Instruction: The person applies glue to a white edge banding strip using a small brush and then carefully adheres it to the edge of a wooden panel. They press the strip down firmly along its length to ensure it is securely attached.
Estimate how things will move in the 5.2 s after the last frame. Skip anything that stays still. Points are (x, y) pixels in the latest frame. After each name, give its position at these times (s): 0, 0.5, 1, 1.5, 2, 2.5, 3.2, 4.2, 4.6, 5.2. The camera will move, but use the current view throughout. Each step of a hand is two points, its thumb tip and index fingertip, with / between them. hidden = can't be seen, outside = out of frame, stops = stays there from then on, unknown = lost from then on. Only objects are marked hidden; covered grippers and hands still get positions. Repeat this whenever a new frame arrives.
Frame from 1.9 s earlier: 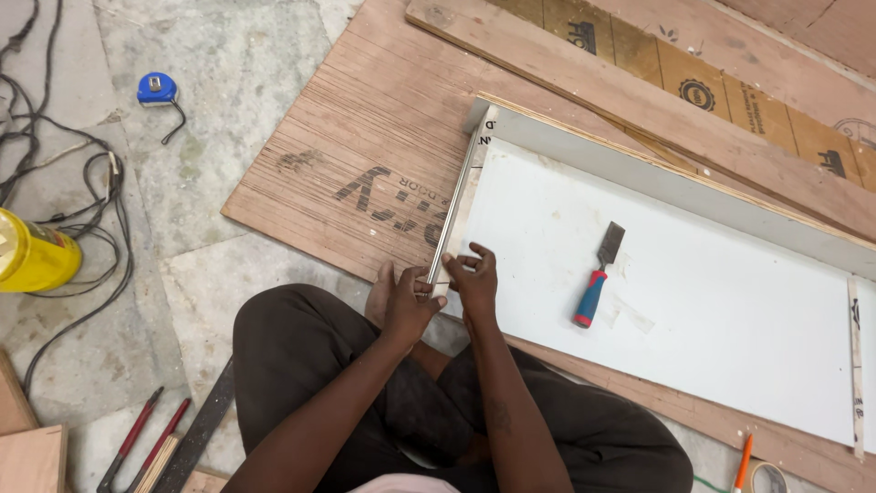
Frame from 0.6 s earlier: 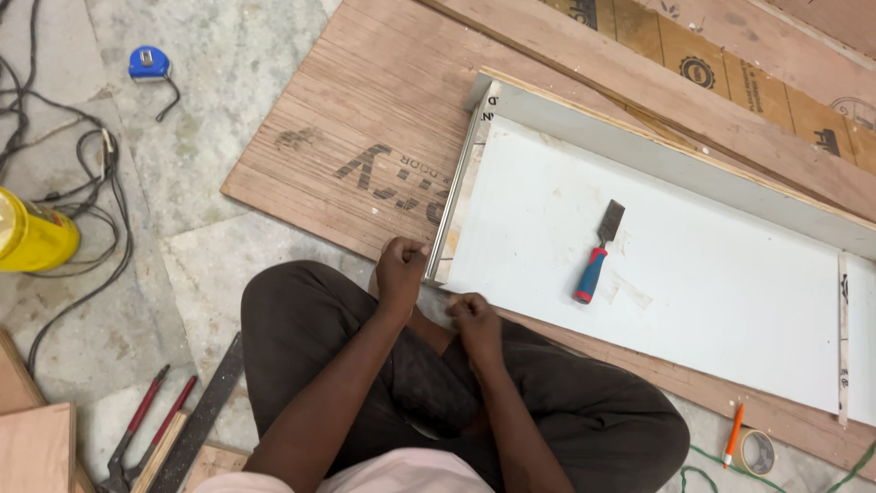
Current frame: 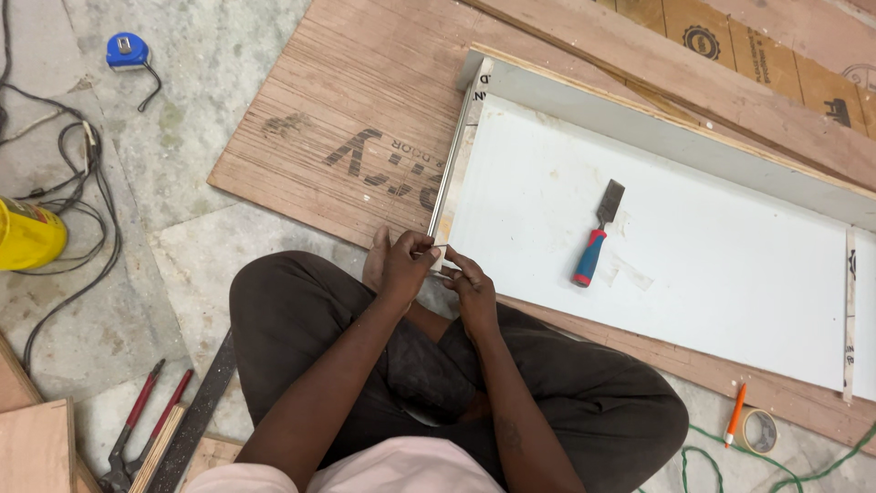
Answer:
left hand: (438, 250)/(433, 242) (438, 248)/(433, 239) (437, 249)/(433, 240) (435, 253)/(433, 242) (432, 255)/(432, 241) (443, 221)/(431, 207) (461, 159)/(444, 137) (453, 157)/(430, 132) (451, 167)/(428, 149) (435, 242)/(417, 220)
right hand: (455, 275)/(447, 249) (457, 288)/(444, 264) (460, 296)/(441, 278) (447, 302)/(443, 267) (457, 294)/(446, 271) (470, 233)/(493, 219) (470, 85)/(504, 94) (465, 92)/(488, 105) (455, 148)/(478, 155) (443, 191)/(477, 185)

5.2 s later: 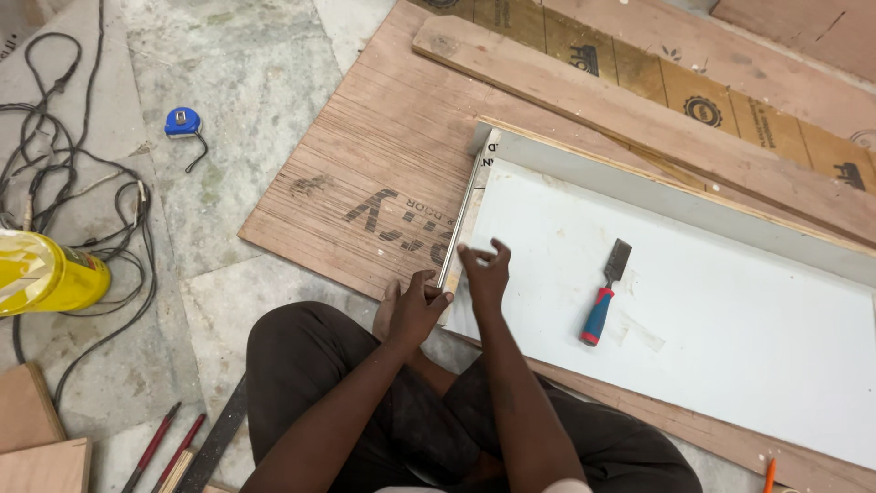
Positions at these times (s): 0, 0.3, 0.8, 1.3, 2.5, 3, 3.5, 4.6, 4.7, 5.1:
white edge banding strip with black lettering: (468, 222) (470, 212) (469, 219) (469, 219) (469, 219) (469, 219) (469, 219) (465, 212) (468, 209) (476, 185)
left hand: (450, 296)/(433, 274) (447, 287)/(424, 260) (440, 250)/(453, 242) (361, 240)/(379, 266) (234, 208)/(261, 180) (312, 246)/(353, 241) (430, 237)/(416, 257) (467, 230)/(456, 226) (467, 228)/(458, 224) (448, 196)/(461, 209)
right hand: (460, 248)/(493, 244) (458, 238)/(496, 237) (438, 298)/(454, 249) (358, 324)/(367, 268) (278, 471)/(266, 361) (465, 204)/(485, 164) (474, 304)/(475, 276) (494, 133)/(504, 143) (492, 139)/(502, 147) (471, 204)/(485, 200)

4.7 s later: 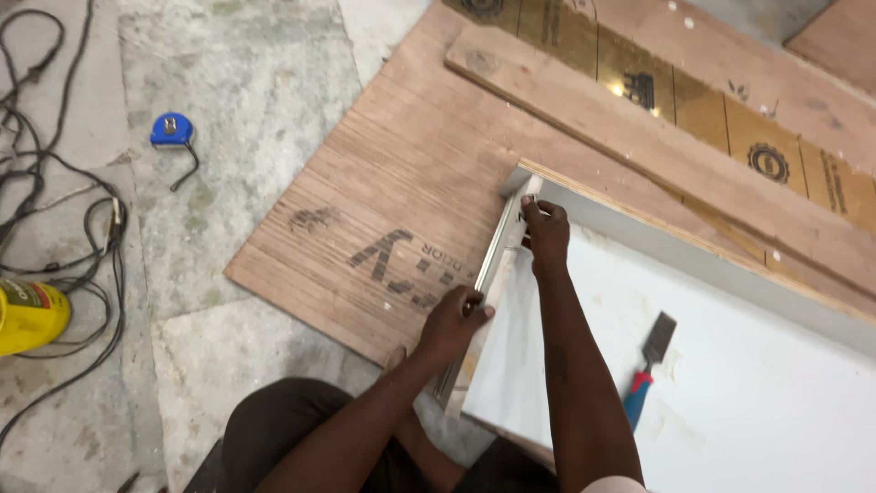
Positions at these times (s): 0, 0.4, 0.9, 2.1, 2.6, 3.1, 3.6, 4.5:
white edge banding strip with black lettering: (494, 296) (506, 270) (515, 335) (547, 336) (546, 333) (547, 339) (542, 339) (529, 344)
left hand: (490, 309)/(478, 297) (469, 265)/(483, 277) (453, 409)/(454, 393) (461, 421)/(454, 410) (457, 420)/(451, 411) (459, 422)/(451, 409) (458, 420)/(451, 413) (453, 413)/(450, 404)
right hand: (524, 198)/(533, 203) (495, 280)/(511, 268) (482, 416)/(481, 393) (475, 429)/(466, 408) (480, 430)/(472, 409) (481, 428)/(491, 401) (478, 437)/(495, 406) (487, 420)/(495, 391)

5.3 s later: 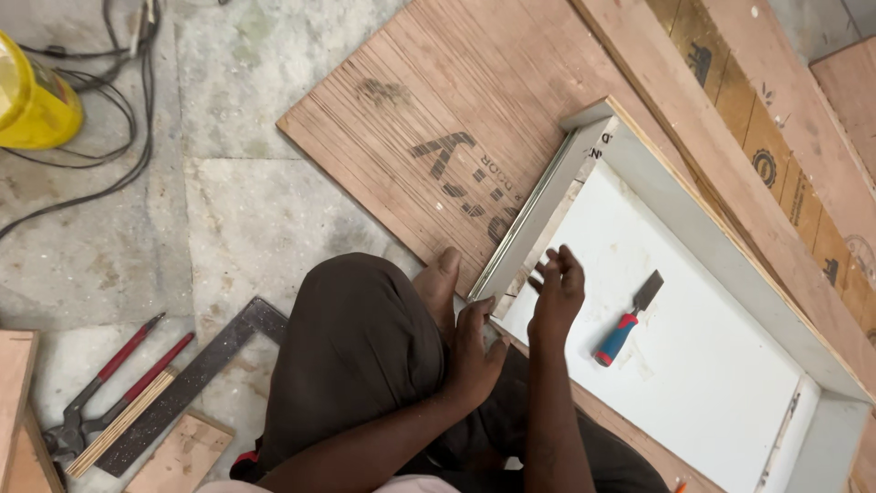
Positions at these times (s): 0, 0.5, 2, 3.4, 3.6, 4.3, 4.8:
white edge banding strip with black lettering: (554, 219) (549, 217) (515, 224) stops
left hand: (505, 341)/(493, 301) (528, 312)/(512, 269) (553, 222)/(553, 191) (549, 216)/(554, 190) stops
right hand: (551, 264)/(562, 248) (573, 176)/(589, 172) (583, 138)/(600, 131) (567, 177)/(582, 162) (567, 177)/(582, 161) (570, 179)/(584, 160) (570, 209)/(569, 185)

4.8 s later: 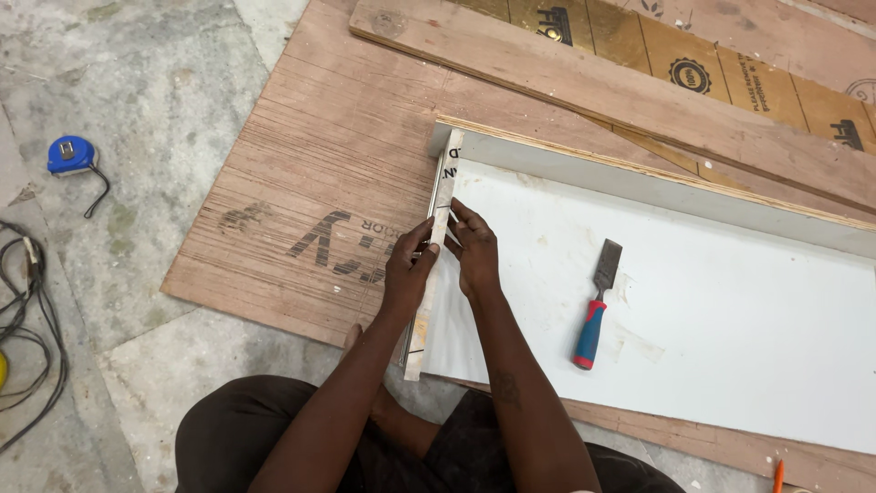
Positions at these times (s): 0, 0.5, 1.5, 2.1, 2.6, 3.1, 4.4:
yellow glue tub with spreader stick: (3, 370) (3, 370) (3, 370) (3, 370) (3, 370) (3, 370) (149, 344)
left hand: (436, 247)/(432, 218) (433, 242)/(430, 214) (279, 358)/(267, 322) (113, 476)/(125, 454) (136, 433)/(154, 419) (66, 447)/(110, 463) (123, 405)/(111, 394)
right hand: (461, 224)/(453, 201) (456, 250)/(445, 230) (350, 389)/(335, 337) (302, 314)/(283, 298) (296, 331)/(285, 309) (310, 295)/(332, 309) (278, 326)/(295, 337)

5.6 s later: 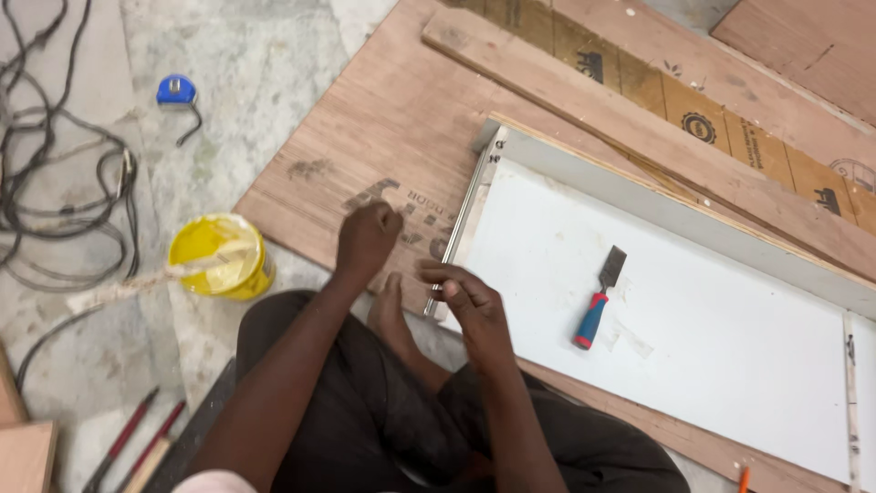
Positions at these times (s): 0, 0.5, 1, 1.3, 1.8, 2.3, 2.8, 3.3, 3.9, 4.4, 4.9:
white edge banding strip with black lettering: (472, 223) (470, 218) (472, 223) (472, 217) (469, 213) (469, 215) (463, 210) (459, 206) (463, 198) stops
left hand: (402, 212)/(389, 228) (480, 230)/(468, 196) (475, 222)/(471, 196) (473, 219)/(470, 193) (474, 212)/(468, 199) (468, 217)/(459, 217) (467, 215)/(458, 219) (465, 216)/(459, 223) (444, 177)/(450, 188) (405, 225)/(450, 221) (476, 291)/(469, 227)
right hand: (450, 280)/(434, 269) (502, 170)/(518, 159) (498, 148)/(505, 138) (500, 148)/(507, 137) (518, 147)/(528, 129) (521, 165)/(510, 136) (516, 140)/(493, 117) (517, 134)/(497, 123) (483, 139)/(495, 153) (439, 252)/(452, 212) (653, 310)/(581, 252)

